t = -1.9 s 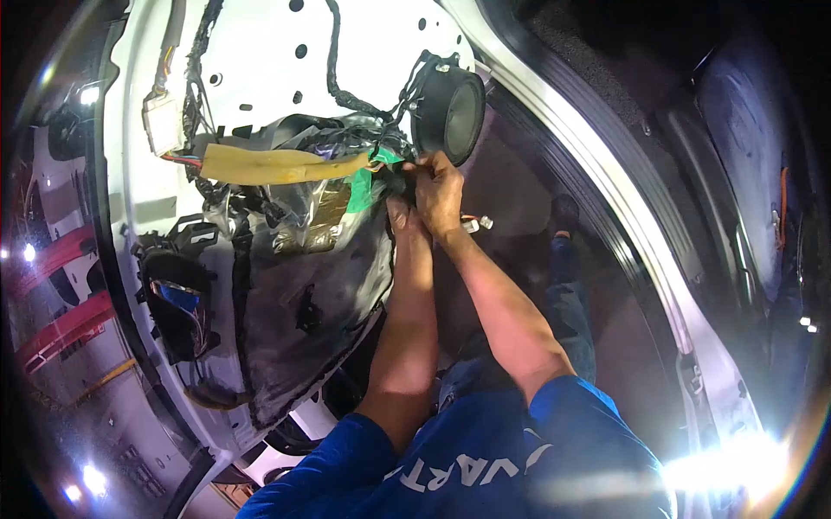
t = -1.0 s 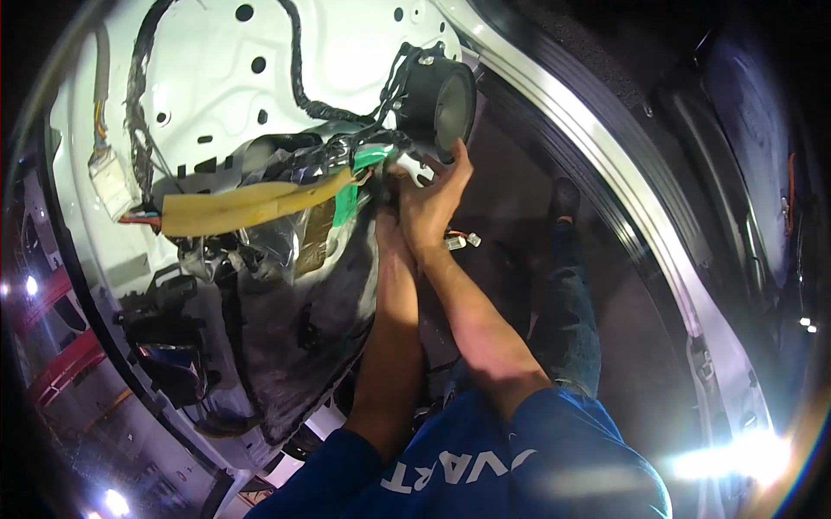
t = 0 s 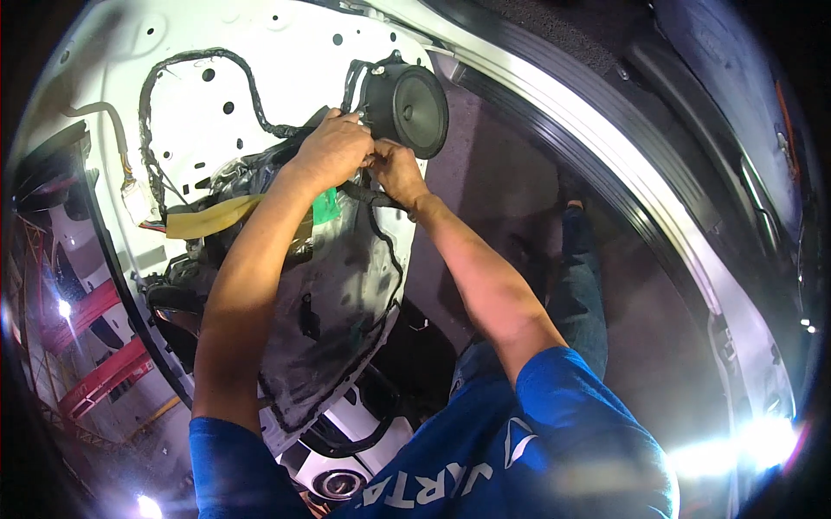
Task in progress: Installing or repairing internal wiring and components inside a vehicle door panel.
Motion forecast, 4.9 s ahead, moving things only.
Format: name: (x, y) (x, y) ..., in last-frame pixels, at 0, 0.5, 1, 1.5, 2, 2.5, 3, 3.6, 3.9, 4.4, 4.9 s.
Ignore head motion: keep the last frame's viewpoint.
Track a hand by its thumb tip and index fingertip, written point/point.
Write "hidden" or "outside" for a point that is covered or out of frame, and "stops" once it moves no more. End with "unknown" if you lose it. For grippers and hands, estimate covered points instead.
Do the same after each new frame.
wiring harness with yellow foam sleeve: (234, 211) (233, 233) (236, 235) (240, 234) (240, 230) (237, 232) (236, 230) (229, 208) (230, 214) (229, 231) (233, 231)
left hand: (359, 158)/(362, 154) (353, 200)/(353, 200) (352, 202)/(350, 201) (350, 211)/(349, 207) (352, 216)/(357, 198) (351, 217)/(359, 197) (345, 212)/(359, 186) (345, 165)/(361, 159) (343, 185)/(358, 182) (344, 215)/(357, 208) (350, 218)/(359, 209)
right hand: (372, 161)/(366, 148) (374, 201)/(370, 196) (381, 188)/(370, 162) (381, 189)/(359, 172) (374, 171)/(334, 159) (384, 161)/(381, 154) (375, 163)/(354, 150) (373, 189)/(369, 185) (380, 207)/(375, 203) (443, 184)/(465, 172) (402, 183)/(377, 176)

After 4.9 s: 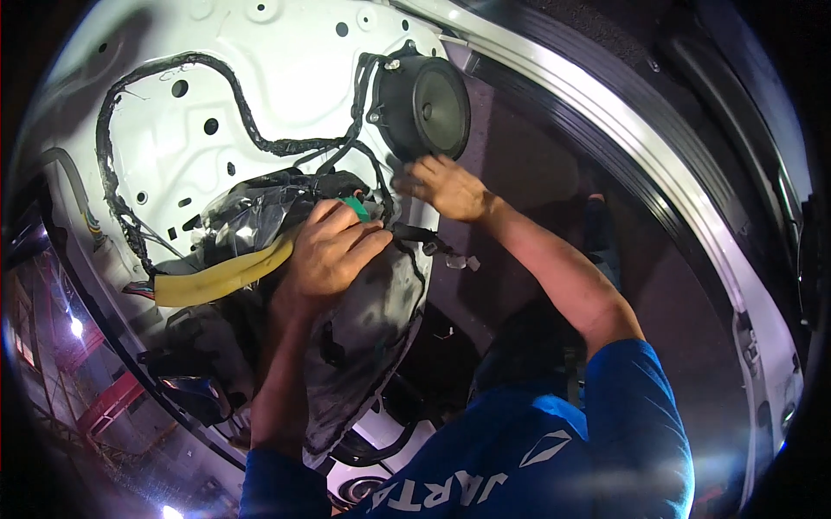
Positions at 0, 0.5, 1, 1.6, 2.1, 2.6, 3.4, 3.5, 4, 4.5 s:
wiring harness with yellow foam sleeve: (236, 274) (238, 273) (230, 252) (236, 241) (236, 254) (239, 272) (220, 222) (216, 211) (217, 259) (221, 264)
black taped cable with white connectors: (413, 234) (413, 234) (399, 239) (402, 268) (405, 276) (401, 259) (393, 254) (390, 248) (382, 292) (414, 206)
clear plastic door liner sheet: (338, 318) (338, 317) (338, 308) (333, 307) (332, 305) (333, 334) (336, 309) (333, 306) (351, 303) (319, 310)
left hand: (374, 246)/(384, 234) (373, 243)/(385, 229) (372, 184)/(387, 181) (382, 207)/(405, 197) (360, 251)/(378, 253) (369, 264)/(379, 264) (372, 176)/(393, 167) (368, 153)/(385, 138) (390, 186)/(391, 153) (438, 227)/(442, 211)
right hand: (425, 192)/(396, 185) (407, 189)/(371, 174) (383, 211)/(381, 185) (407, 214)/(403, 204) (408, 243)/(400, 232) (458, 185)/(472, 150) (390, 210)/(396, 198) (393, 204)/(398, 196) (411, 185)/(405, 181) (426, 263)/(416, 230)

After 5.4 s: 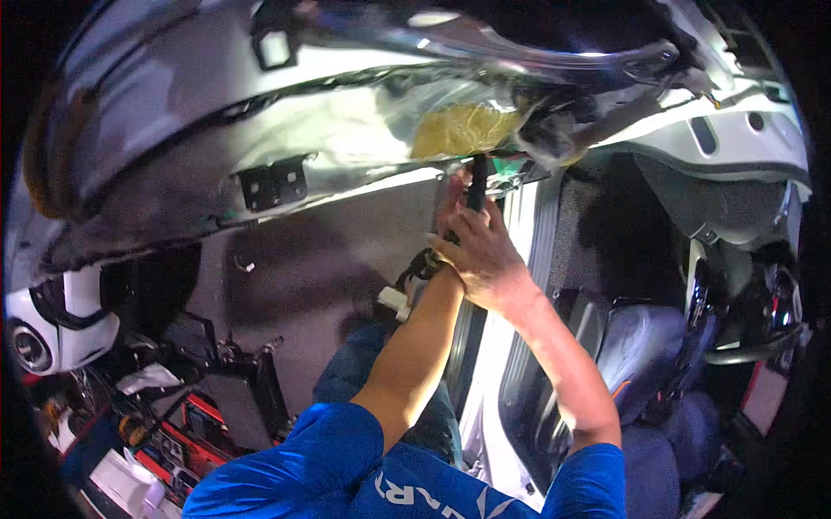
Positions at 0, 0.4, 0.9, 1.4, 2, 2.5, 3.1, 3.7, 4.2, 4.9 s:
black taped cable with white connectors: (476, 188) (486, 184) (516, 165) (515, 154) (480, 177) (500, 172) (481, 155) (496, 168) (477, 174) (496, 160)
clear plastic door liner sheet: (318, 143) (297, 148) (290, 153) (293, 155) (296, 149) (281, 158) (297, 144) (293, 156) (291, 156) (282, 155)
left hand: (437, 178)/(457, 168) (463, 187)/(476, 180) (457, 182)/(472, 168) (486, 197)/(474, 175) (480, 189)/(475, 188) (475, 184)/(474, 183) (477, 184)/(469, 174) (471, 186)/(466, 172) (479, 206)/(478, 187) (473, 189)/(465, 180)
right hand: (455, 268)/(441, 234) (473, 243)/(467, 226) (532, 160)/(532, 144) (488, 173)/(493, 164) (464, 178)/(464, 167) (487, 178)/(499, 157) (487, 183)/(471, 166) (497, 173)/(486, 164) (478, 193)/(454, 180) (501, 169)/(485, 160)

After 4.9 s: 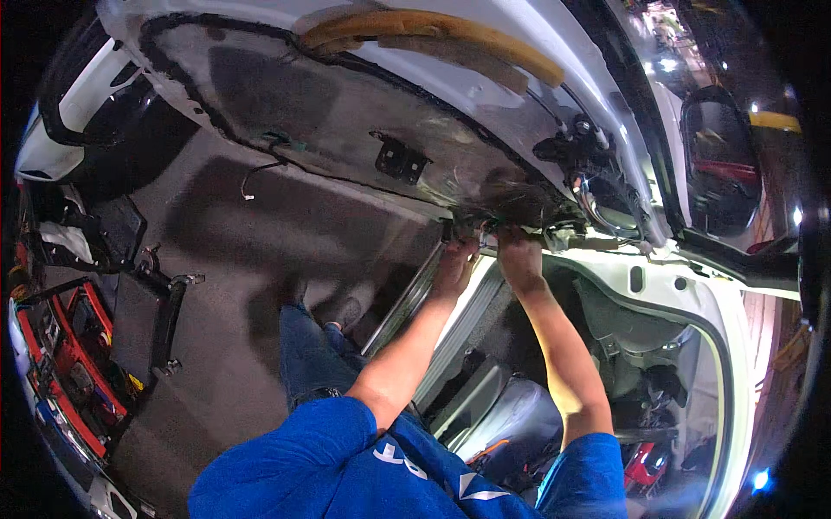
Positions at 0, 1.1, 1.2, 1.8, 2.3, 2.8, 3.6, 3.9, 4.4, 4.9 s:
black taped cable with white connectors: (500, 231) (487, 233) (484, 238) (473, 239) (459, 233) (450, 255) (432, 231) (425, 227) (532, 263) (484, 263)
clear plastic door liner sheet: (396, 140) (410, 147) (410, 150) (401, 154) (387, 146) (423, 165) stops
left hand: (471, 241)/(469, 232) (470, 232)/(480, 225) (475, 232)/(483, 224) (458, 210)/(460, 213) (437, 206)/(429, 204) (442, 212)/(449, 213) (410, 208)/(410, 218) (404, 215)/(404, 224) (427, 232)/(429, 247) (533, 285)/(543, 277)
right hand: (500, 239)/(493, 227) (471, 248)/(475, 235) (465, 245)/(469, 232) (471, 251)/(476, 242) (460, 230)/(469, 221) (433, 273)/(432, 265) (414, 249)/(417, 238) (417, 235)/(416, 230) (515, 267)/(531, 254) (463, 266)/(478, 256)

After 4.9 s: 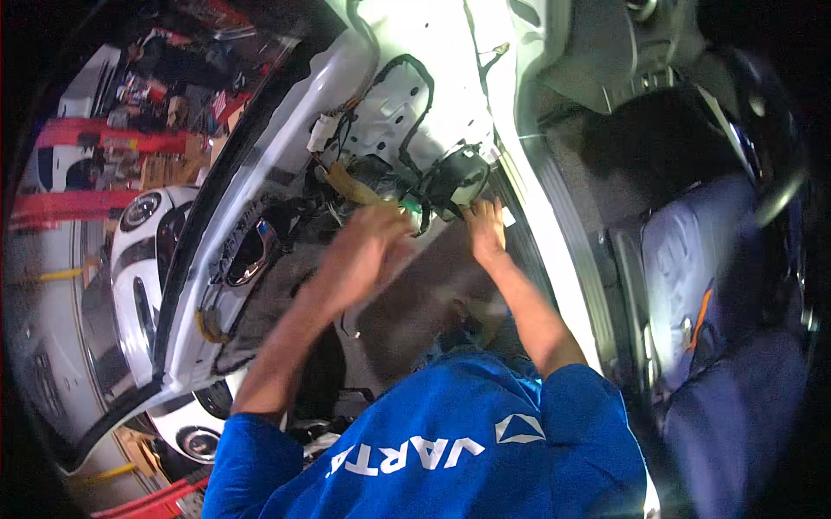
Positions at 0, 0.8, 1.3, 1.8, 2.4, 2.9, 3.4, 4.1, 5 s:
wiring harness with yellow foam sleeve: (353, 189) (344, 182) (346, 174) (338, 179) (356, 195) stops
black taped cable with white connectors: (457, 214) (430, 195) (431, 233) (451, 213) (441, 230) hidden hidden hidden hidden
left hand: (404, 246)/(408, 225) (371, 212)/(380, 204) (397, 192)/(397, 182) (410, 170)/(405, 168) (456, 167)/(456, 152) (486, 171)/(483, 165) (489, 172)/(485, 173) (499, 169)/(496, 174) (482, 170)/(481, 172)
right hand: (469, 223)/(464, 204) (443, 187)/(440, 174) (413, 229)/(442, 210) (443, 216)/(446, 202) (477, 157)/(474, 152) (482, 159)/(481, 161) (478, 165)/(478, 160) (479, 163)/(481, 162) (475, 165)/(472, 165)

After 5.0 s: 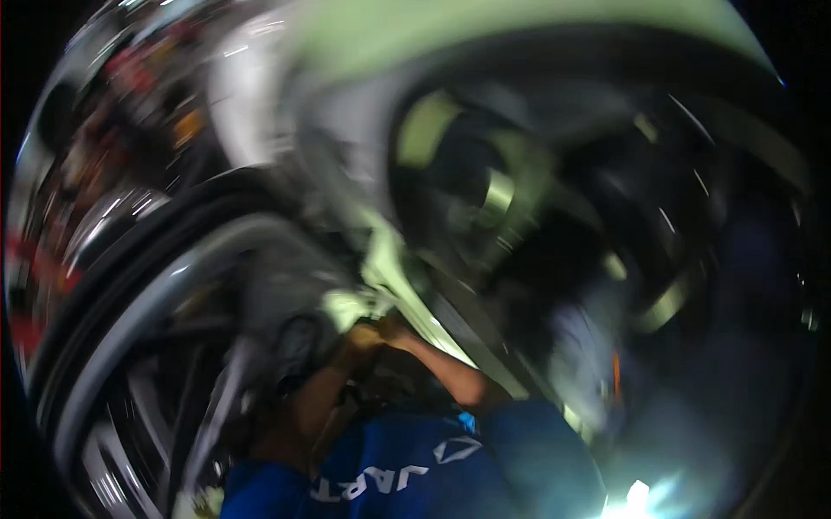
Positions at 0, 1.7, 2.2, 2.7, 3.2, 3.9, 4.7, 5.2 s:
small blue-handled tool: hidden hidden (414, 370) (386, 360) (381, 345) (375, 338) (382, 342) hidden
left hand: (380, 343)/(380, 345) (381, 337)/(377, 335) (366, 338)/(366, 329) (365, 345)/(367, 332) (359, 338)/(355, 329) (360, 340)/(357, 328) (367, 344)/(366, 339) (384, 336)/(378, 334)
right hand: (375, 329)/(372, 327) (575, 358)/(580, 347) (401, 352)/(396, 342) (386, 362)/(381, 353) (384, 349)/(380, 342) (385, 346)/(379, 338) (383, 347)/(379, 341) (382, 340)/(383, 342)

